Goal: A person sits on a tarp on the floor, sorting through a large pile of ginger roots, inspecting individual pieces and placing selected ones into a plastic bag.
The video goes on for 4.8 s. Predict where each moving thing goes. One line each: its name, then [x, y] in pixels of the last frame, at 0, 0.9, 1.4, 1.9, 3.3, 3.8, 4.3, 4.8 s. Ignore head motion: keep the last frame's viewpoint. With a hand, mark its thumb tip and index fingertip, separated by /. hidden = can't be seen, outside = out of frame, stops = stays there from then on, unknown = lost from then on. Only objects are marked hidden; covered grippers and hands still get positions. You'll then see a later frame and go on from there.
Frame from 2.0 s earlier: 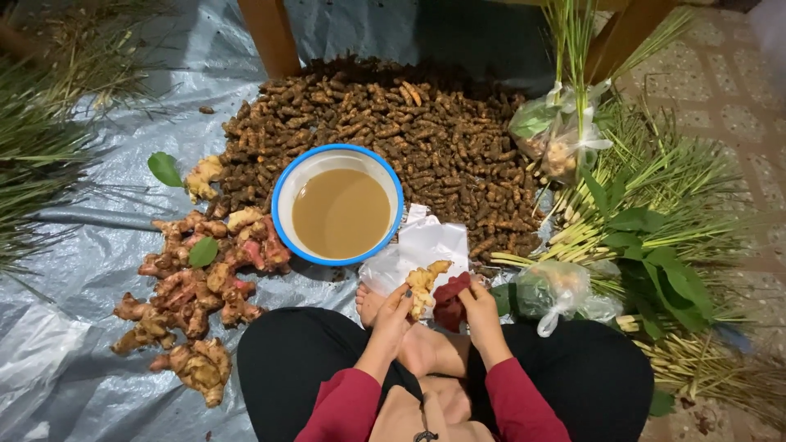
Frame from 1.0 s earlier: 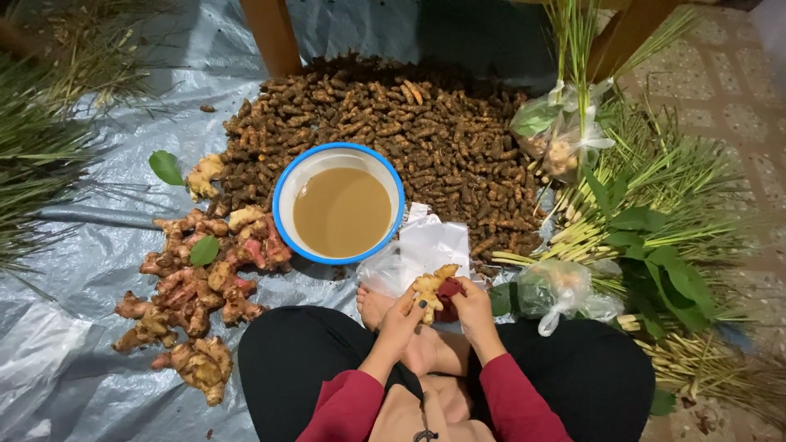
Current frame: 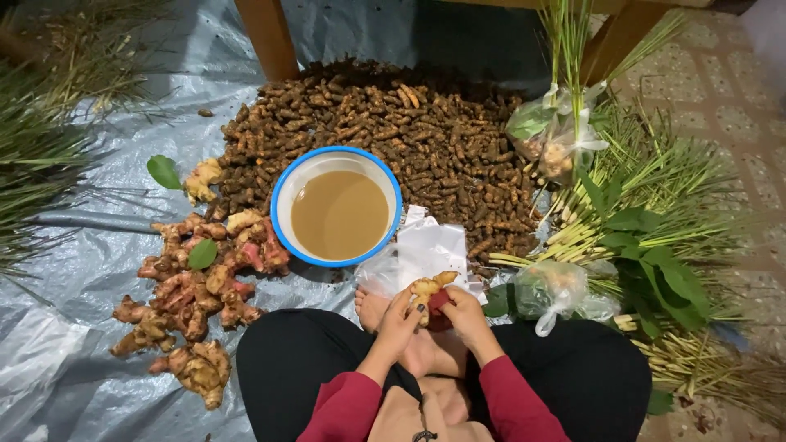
pale yellow ginger root: [426, 289] [432, 298] [430, 306] [432, 312] [427, 304] [423, 307] [408, 284] [414, 289]
dark red cloth: [440, 306] [454, 297] [460, 286] [467, 290] [453, 290] [448, 289] [441, 293] [429, 295]
left hand: [421, 310]/[414, 285] [425, 308]/[424, 293] [419, 303]/[435, 291] [415, 299]/[432, 308] [410, 291]/[416, 302] [408, 287]/[416, 301] [384, 275]/[400, 285] [373, 280]/[372, 291]
right hand: [433, 302]/[431, 303] [444, 292]/[445, 295] [467, 288]/[465, 266] [473, 279]/[465, 271] [452, 289]/[455, 268] [450, 281]/[442, 275] [448, 270]/[436, 276] [431, 277]/[424, 279]

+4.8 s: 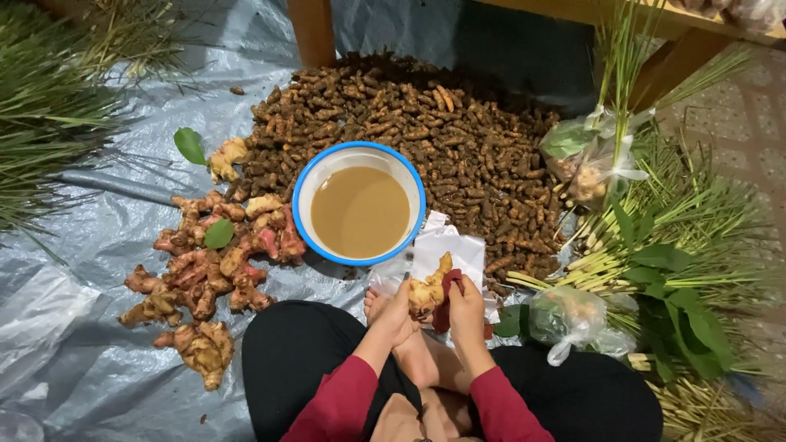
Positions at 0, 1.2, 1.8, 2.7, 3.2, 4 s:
pale yellow ginger root: [427, 291] [425, 287] [425, 287] [424, 289] [428, 300] [430, 312]
dark red cloth: [447, 300] [448, 299] [475, 289] [453, 294] [458, 291] [459, 286]
left hand: [388, 277]/[385, 287] [408, 277]/[385, 292] [393, 273]/[402, 288] [408, 278]/[416, 285] [428, 287]/[432, 297] [430, 293]/[435, 303]
right hand: [450, 282]/[444, 283] [455, 282]/[446, 282] [502, 299]/[504, 288] [429, 303]/[452, 287] [450, 293]/[449, 287] [448, 300]/[452, 288]

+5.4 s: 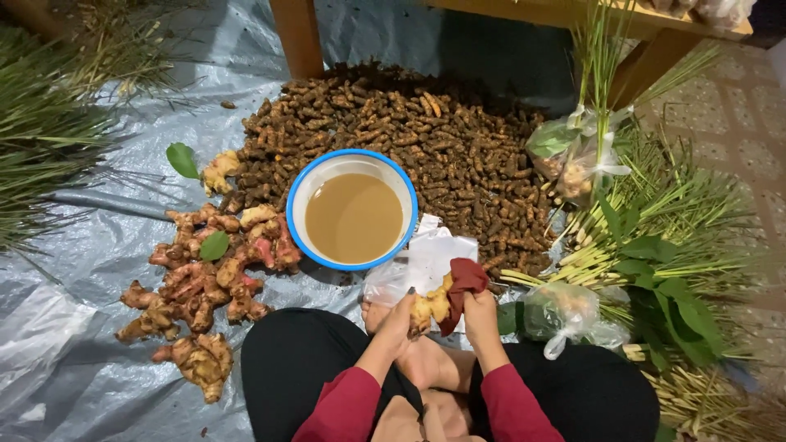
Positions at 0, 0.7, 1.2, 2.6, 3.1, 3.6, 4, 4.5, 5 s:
dark red cloth: [462, 289] [460, 283] [449, 287] [463, 284] [468, 290] [466, 292] [467, 290] [462, 277] [424, 296]
left hand: [412, 289]/[422, 305] [424, 296]/[423, 297] [415, 296]/[413, 306] [413, 288]/[415, 301] [444, 329]/[433, 294] [427, 309]/[430, 296] [414, 302]/[417, 291] [431, 309]/[424, 297] [430, 315]/[422, 312]
right hand: [464, 292]/[460, 280] [451, 292]/[457, 277] [448, 304]/[446, 285] [466, 285]/[463, 278] [466, 286]/[468, 273] [476, 277]/[475, 287] [480, 278]/[477, 283] [452, 293]/[453, 279] [434, 303]/[434, 301]

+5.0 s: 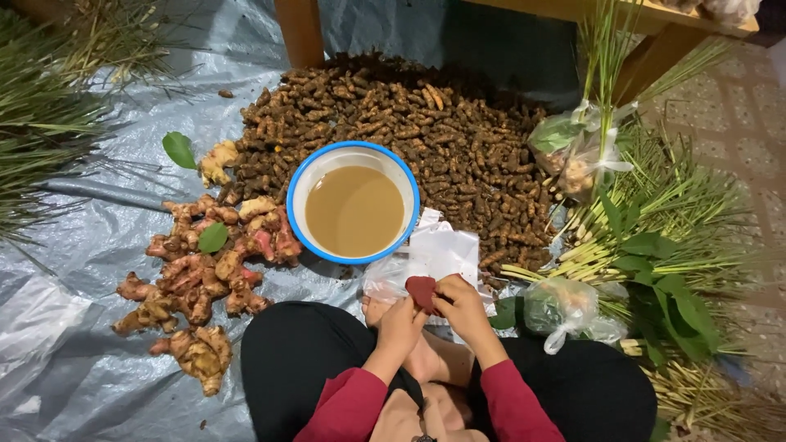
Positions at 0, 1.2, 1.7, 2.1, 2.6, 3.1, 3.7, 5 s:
pale yellow ginger root: hidden [424, 286] [429, 292] [427, 294] [429, 297] [434, 295] [432, 305] [428, 294]
dark red cloth: [422, 293] [492, 295] [470, 284] [465, 281] [459, 291] [464, 297] [464, 291] [462, 298]
left hand: [427, 312]/[419, 309] [424, 298]/[420, 286] [432, 305]/[427, 291] [425, 308]/[420, 287] [425, 311]/[424, 292] [429, 309]/[429, 290] [426, 297]/[434, 299] [420, 293]/[417, 286]
right hand: [432, 300]/[432, 298] [508, 278]/[498, 278] [479, 269]/[468, 272] [452, 287]/[457, 278] [456, 285]/[453, 281] [469, 280]/[468, 280] [464, 286]/[464, 281] [458, 284]/[453, 285]

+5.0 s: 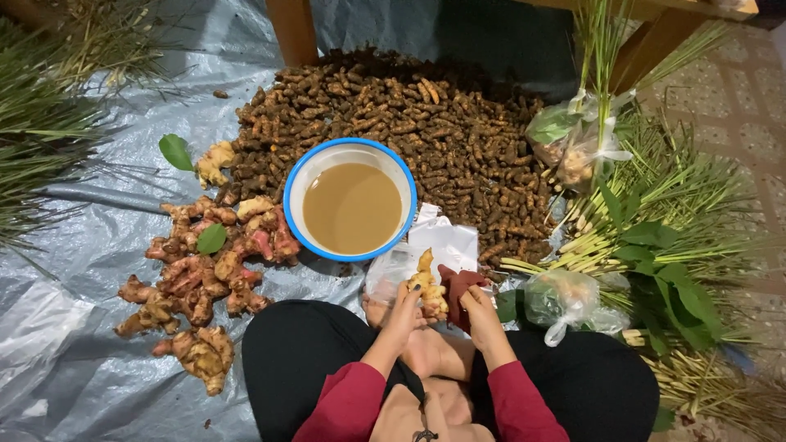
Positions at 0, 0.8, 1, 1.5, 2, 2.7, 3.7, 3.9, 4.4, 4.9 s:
pale yellow ginger root: [427, 290] [422, 279] [418, 278] [418, 279] [426, 288] [421, 284] [407, 301] [407, 298] [405, 294] [420, 288]
dark red cloth: [461, 293] [456, 299] [452, 296] [448, 297] [453, 302] [452, 304] [438, 310] [442, 305] [437, 308] [455, 298]
left hand: [419, 289]/[417, 282] [416, 284]/[409, 277] [422, 289]/[411, 282] [426, 291]/[410, 273] [431, 299]/[417, 276] [426, 298]/[412, 273] [404, 278]/[404, 284] [391, 276]/[408, 279] [386, 274]/[402, 273] [428, 294]/[422, 286]
right hand: [456, 279]/[452, 280] [460, 292]/[453, 291] [450, 291]/[448, 289] [445, 299]/[446, 296] [455, 287]/[449, 297] [451, 296]/[446, 293] [450, 292]/[444, 292] [448, 290]/[441, 288] [438, 301]/[429, 296] [451, 301]/[446, 293]

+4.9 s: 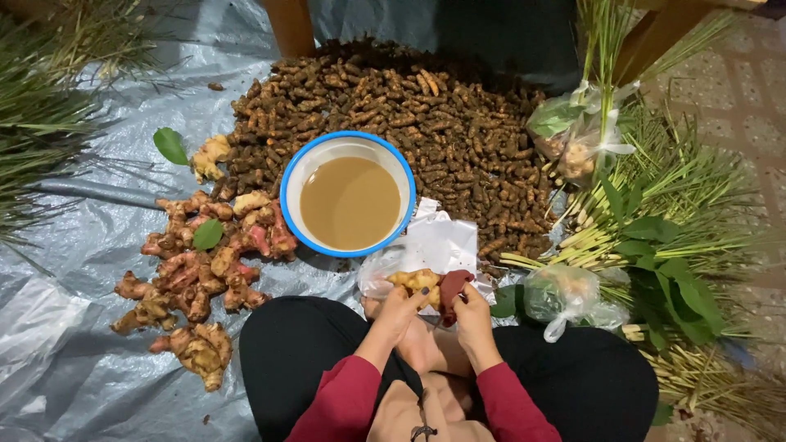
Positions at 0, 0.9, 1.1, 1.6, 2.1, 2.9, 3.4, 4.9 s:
pale yellow ginger root: [419, 282] [405, 282] [421, 291] [441, 258] [394, 262] [390, 260] [406, 258] [401, 257]
dark red cloth: [453, 293] [481, 271] [484, 277] [484, 277] [484, 277] [484, 277] [486, 268] [485, 266]
small clear plastic bag: [381, 271] [381, 271] [381, 271] [385, 266] [381, 264] [387, 260] [403, 263] [389, 256]
left hand: [426, 289]/[421, 280] [409, 289]/[400, 278] [424, 298]/[413, 283] [363, 269]/[352, 260] [369, 269]/[367, 261] [372, 263]/[368, 252] [377, 264]/[369, 252] [371, 275]/[374, 250]
right hand: [450, 296]/[444, 287] [477, 291]/[472, 282] [446, 319]/[438, 277] [430, 273]/[435, 247] [406, 267]/[403, 258] [404, 264]/[400, 250] [469, 281]/[485, 290] [432, 255]/[436, 252]

